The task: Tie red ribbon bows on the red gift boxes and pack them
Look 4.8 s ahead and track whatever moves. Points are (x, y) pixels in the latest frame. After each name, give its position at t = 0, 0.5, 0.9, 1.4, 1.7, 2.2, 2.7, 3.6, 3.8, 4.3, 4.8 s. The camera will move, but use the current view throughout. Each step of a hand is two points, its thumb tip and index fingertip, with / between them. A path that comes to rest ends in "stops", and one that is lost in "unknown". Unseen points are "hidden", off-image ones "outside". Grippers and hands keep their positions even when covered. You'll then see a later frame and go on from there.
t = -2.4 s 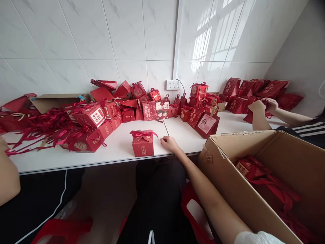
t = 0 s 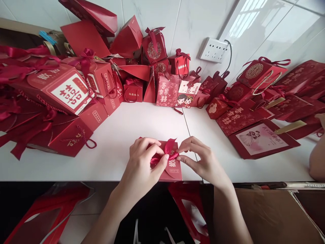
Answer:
small red gift box with ribbon bow: (166, 161) (166, 162) (166, 162) (168, 163) (168, 163) (169, 164) (169, 162) (170, 159) (170, 162) (160, 172) (160, 174)
left hand: (164, 153)/(163, 159) (164, 153)/(163, 158) (165, 154)/(164, 160) (165, 156)/(164, 162) (165, 156)/(164, 162) (166, 156)/(164, 162) (166, 156)/(165, 161) (162, 155)/(156, 165) (161, 157)/(152, 169) (143, 170)/(133, 185) (143, 172)/(132, 187)
right hand: (178, 158)/(177, 156) (173, 169)/(179, 173) (176, 163)/(177, 155) (179, 157)/(174, 157) (178, 161)/(178, 155) (179, 159)/(177, 154) (175, 159)/(174, 157) (194, 153)/(197, 169) (184, 155)/(191, 171) (176, 166)/(184, 180) (178, 170)/(187, 179)

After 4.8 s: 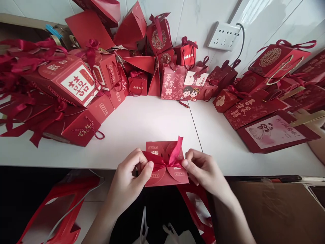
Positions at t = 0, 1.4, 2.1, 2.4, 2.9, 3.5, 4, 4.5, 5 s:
small red gift box with ribbon bow: (166, 163) (170, 168) (171, 169) (172, 169) (172, 168) (172, 167) (172, 166) (172, 166) (175, 152)
left hand: (149, 160)/(139, 174) (157, 172)/(175, 168) (157, 175)/(182, 166) (161, 174)/(181, 167) (165, 174)/(184, 168) (156, 168)/(145, 182) (155, 161)/(144, 175) (149, 157)/(149, 151) (126, 173)/(130, 176)
right hand: (184, 159)/(193, 168) (190, 142)/(190, 158) (170, 131)/(175, 138) (167, 131)/(172, 137) (168, 128)/(171, 134) (187, 158)/(196, 174) (190, 158)/(196, 172) (189, 192)/(200, 178) (200, 161)/(200, 152)

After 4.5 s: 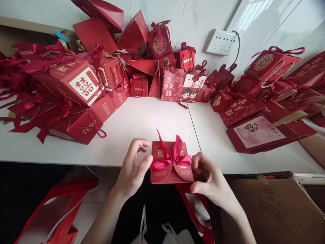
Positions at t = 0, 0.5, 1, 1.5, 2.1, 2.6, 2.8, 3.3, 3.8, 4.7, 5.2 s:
small red gift box with ribbon bow: (171, 162) (174, 150) (174, 149) (169, 149) (173, 152) stops
left hand: (150, 153)/(150, 148) (129, 166)/(132, 168) (161, 157)/(155, 170) (163, 176)/(160, 187) (163, 136)/(169, 139) (173, 144)/(173, 145) (173, 145)/(173, 146) (173, 144)/(173, 146) (173, 145)/(173, 147) (160, 139)/(160, 146) (163, 142)/(159, 147)
right hand: (187, 185)/(198, 173) (198, 157)/(198, 149) (187, 165)/(197, 135) (171, 180)/(167, 174) (179, 177)/(171, 177) (178, 186)/(173, 185) (206, 169)/(206, 161) (213, 172)/(206, 177) (198, 154)/(197, 164) (167, 165)/(167, 140) (169, 165)/(168, 138)

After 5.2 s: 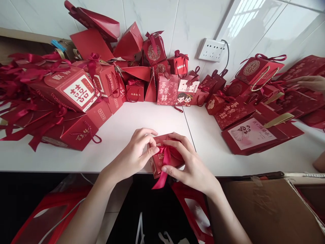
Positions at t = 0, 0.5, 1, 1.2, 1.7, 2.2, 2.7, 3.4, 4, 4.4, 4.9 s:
left hand: (157, 146)/(154, 151) (163, 150)/(155, 157) (160, 143)/(159, 152) (159, 142)/(159, 151) (158, 140)/(158, 152) (157, 140)/(155, 148) (155, 137)/(153, 150) (156, 144)/(145, 156) (151, 143)/(144, 154) (154, 143)/(147, 154) (154, 143)/(148, 154)
right hand: (163, 169)/(162, 143) (163, 169)/(162, 146) (163, 169)/(162, 148) (163, 169)/(162, 149) (165, 173)/(162, 146) (163, 149)/(161, 149) (165, 149)/(163, 149) (176, 136)/(185, 150) (180, 140)/(186, 152) (162, 190)/(159, 163) (147, 226)/(136, 223)

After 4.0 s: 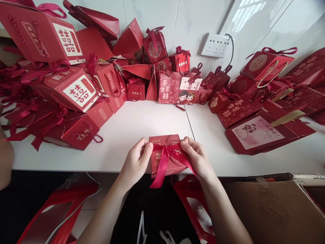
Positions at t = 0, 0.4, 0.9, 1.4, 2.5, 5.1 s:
small red gift box with ribbon bow: (168, 155) (168, 156) (169, 156) (171, 158) (202, 211) outside
left hand: (151, 143)/(145, 154) (155, 143)/(147, 154) (155, 142)/(149, 154) (158, 168)/(152, 166) unknown
right hand: (181, 140)/(188, 152) (163, 191)/(159, 164) (147, 228)/(136, 225) (180, 179)/(191, 134) (205, 236)/(285, 217) outside

